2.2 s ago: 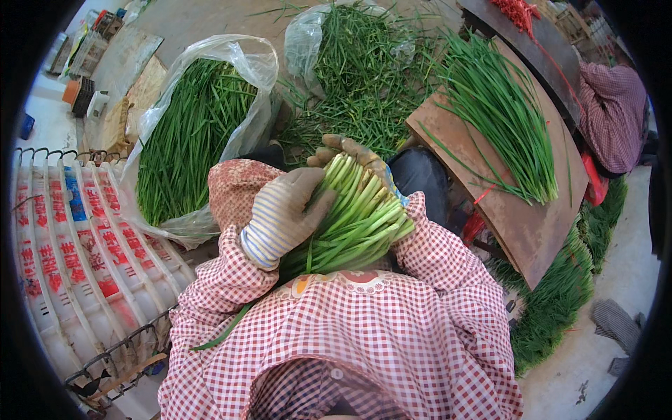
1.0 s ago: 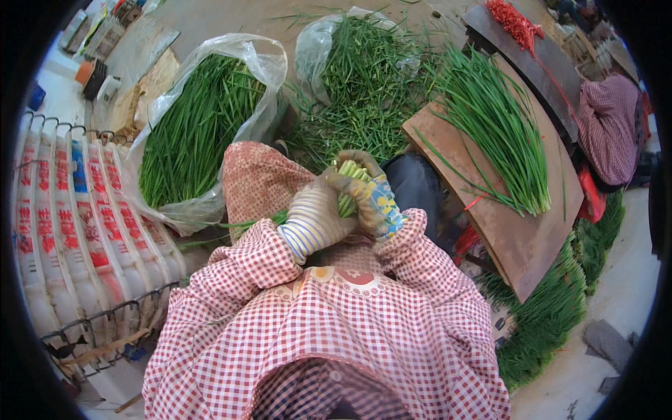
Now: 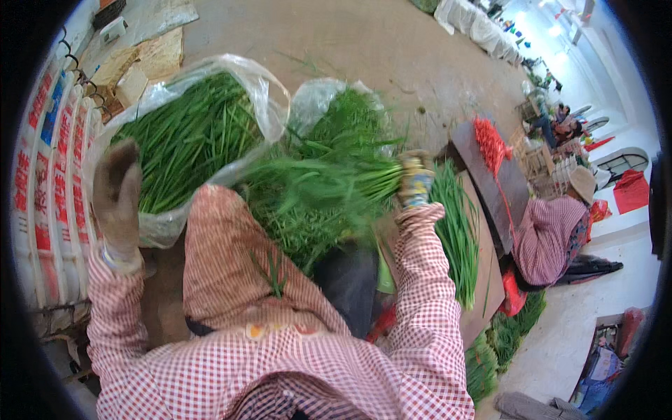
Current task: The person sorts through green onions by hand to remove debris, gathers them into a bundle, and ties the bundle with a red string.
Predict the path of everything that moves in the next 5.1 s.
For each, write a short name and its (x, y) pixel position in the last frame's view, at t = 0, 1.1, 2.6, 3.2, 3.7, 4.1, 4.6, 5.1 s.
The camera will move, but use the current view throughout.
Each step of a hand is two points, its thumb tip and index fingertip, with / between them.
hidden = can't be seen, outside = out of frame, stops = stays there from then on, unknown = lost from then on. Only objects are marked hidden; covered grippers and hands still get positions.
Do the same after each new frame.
green onion bundle: (336, 184) (462, 232) (438, 231) (436, 229) (431, 234) (432, 236) (430, 225) (434, 227)
red string: (408, 294) (408, 294) (408, 294) (408, 294) (408, 294) (466, 274) (451, 276) (454, 268)
left hand: (141, 178)/(132, 149) (438, 280)/(478, 266) (432, 295)/(462, 286) (430, 289)/(459, 265) (429, 289)/(452, 268) (430, 291)/(454, 268) (429, 287)/(456, 262) (428, 284)/(450, 261)
right hand: (406, 156)/(409, 152) (476, 294)/(477, 295) (437, 293)/(447, 277) (435, 297)/(453, 275) (464, 254)/(466, 242) (468, 278)/(468, 276) (446, 285)/(457, 271) (429, 286)/(458, 268)

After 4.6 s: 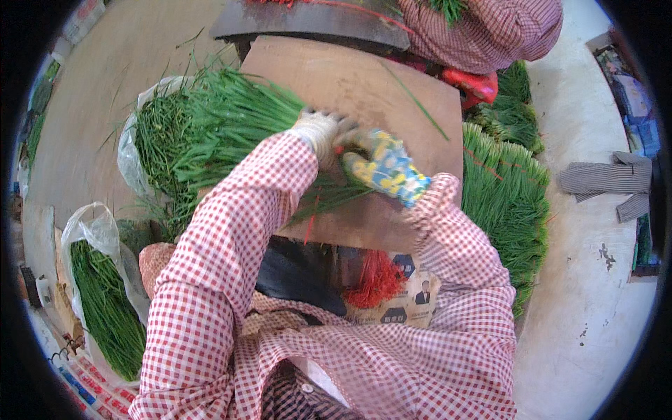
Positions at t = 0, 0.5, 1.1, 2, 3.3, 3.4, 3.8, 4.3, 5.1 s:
green onion bundle: (268, 126) (272, 125) (281, 132) (267, 140) (274, 140) (274, 141) (268, 140) (269, 136) (261, 129)
red string: (339, 152) (349, 134) (345, 150) (356, 153) (360, 148) (354, 148) (357, 152) (344, 165) (345, 160)
left hand: (338, 181)/(350, 118) (330, 181)/(342, 124) (331, 181)/(348, 126) (341, 186)/(344, 129) (344, 181)/(347, 124) (340, 183)/(346, 125) (341, 181)/(347, 125) (336, 186)/(350, 127) (324, 178)/(346, 133)
right hand: (345, 167)/(346, 136) (345, 175)/(356, 124) (312, 232)/(307, 209) (369, 174)/(385, 135) (340, 207)/(335, 195) (346, 224)/(345, 206) (363, 125)/(364, 129) (368, 177)/(368, 175) (350, 197)/(340, 177)

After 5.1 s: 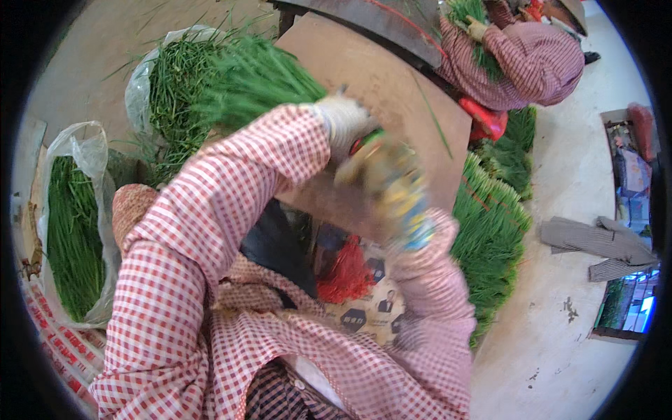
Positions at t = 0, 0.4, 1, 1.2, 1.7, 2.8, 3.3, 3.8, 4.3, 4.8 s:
green onion bundle: (289, 92) (329, 126) (319, 164) (319, 138) (295, 35) (259, 116) (274, 125) (465, 137) (376, 308) (438, 350)
red string: (359, 144) (357, 141) hidden hidden hidden hidden (322, 165) (441, 214) (423, 297) (471, 337)
left hand: (331, 157)/(362, 122) (282, 116)/(316, 82) (323, 198)/(328, 194) (351, 199)/(346, 163) (330, 111)/(341, 93) (319, 160)/(344, 122) (311, 164)/(330, 118) (460, 192)/(479, 144) (402, 302)/(418, 278) (329, 144)/(346, 134)
right hand: (356, 179)/(354, 156) (369, 113)/(373, 99) (327, 210)/(323, 185) (324, 213)/(343, 165) (327, 136)/(347, 96) (345, 140)/(334, 148) (292, 205)/(293, 200) (388, 217)/(465, 208) (361, 331)/(363, 314) (443, 355)/(446, 366)

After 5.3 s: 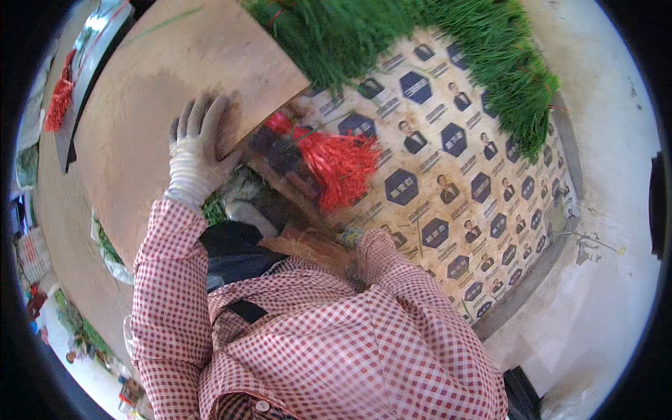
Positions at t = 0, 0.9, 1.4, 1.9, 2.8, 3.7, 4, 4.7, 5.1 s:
red string: hidden hidden (426, 284) (166, 133) (147, 123) hidden hidden hidden hidden
left hand: (233, 148)/(223, 98) (237, 145)/(241, 93) (252, 146)/(247, 91) (149, 257)/(125, 241) (217, 358)/(208, 360) (259, 371)/(251, 369) (232, 397)/(225, 395) (235, 417)/(238, 416) (235, 418)/(236, 416)
right hand: (357, 209)/(358, 210) (361, 208)/(361, 207) (420, 242)/(421, 240) (154, 80)/(145, 85) (128, 133)/(117, 112) (210, 374)/(210, 386) (219, 387)/(220, 398) (217, 373)/(213, 388) (215, 386)/(212, 396)

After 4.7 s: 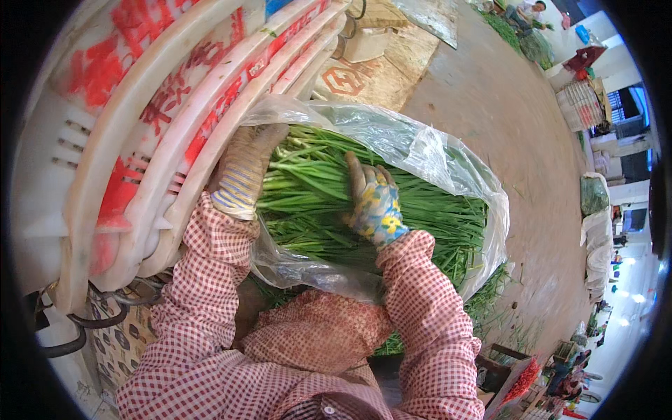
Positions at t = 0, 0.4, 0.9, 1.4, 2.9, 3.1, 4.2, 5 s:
handful of green onions: hidden hidden hidden hidden (321, 182) (351, 191) (394, 234) (440, 241)
left hand: (284, 125)/(278, 104) (283, 132)/(282, 117) (281, 132)/(275, 110) (282, 142)/(279, 121) (288, 192)/(285, 163) (287, 185)/(289, 173) (324, 209)/(303, 189) (388, 223)/(379, 183)
right hand: (342, 213)/(349, 157) (345, 187)/(351, 120) (344, 205)/(351, 148) (354, 200)/(351, 146) (341, 205)/(336, 130) (306, 227)/(291, 160) (359, 262)/(370, 231) (401, 260)/(429, 236)

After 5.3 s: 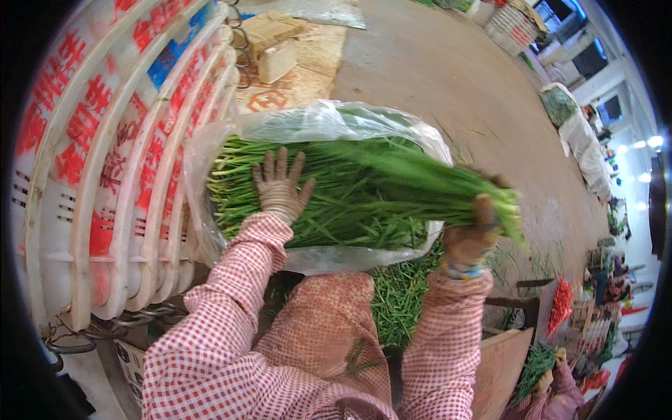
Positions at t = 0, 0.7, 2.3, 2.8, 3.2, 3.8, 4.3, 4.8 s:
handful of green onions: (430, 187) (484, 386) (541, 347) (586, 367) (441, 358) (350, 376) (350, 368) (348, 364)
left hand: (309, 183)/(299, 154) (465, 348)/(504, 385) (479, 365)/(488, 353) (474, 385)/(466, 372) (461, 340)/(462, 337) (324, 402)/(344, 382) (330, 394)/(338, 384) (324, 394)/(340, 377)
right hand: (484, 202)/(498, 175) (460, 396)/(487, 403) (566, 347)/(558, 339) (568, 351)/(582, 343) (422, 379)/(429, 369) (453, 343)/(445, 328) (396, 360)/(405, 354) (417, 362)/(413, 351)

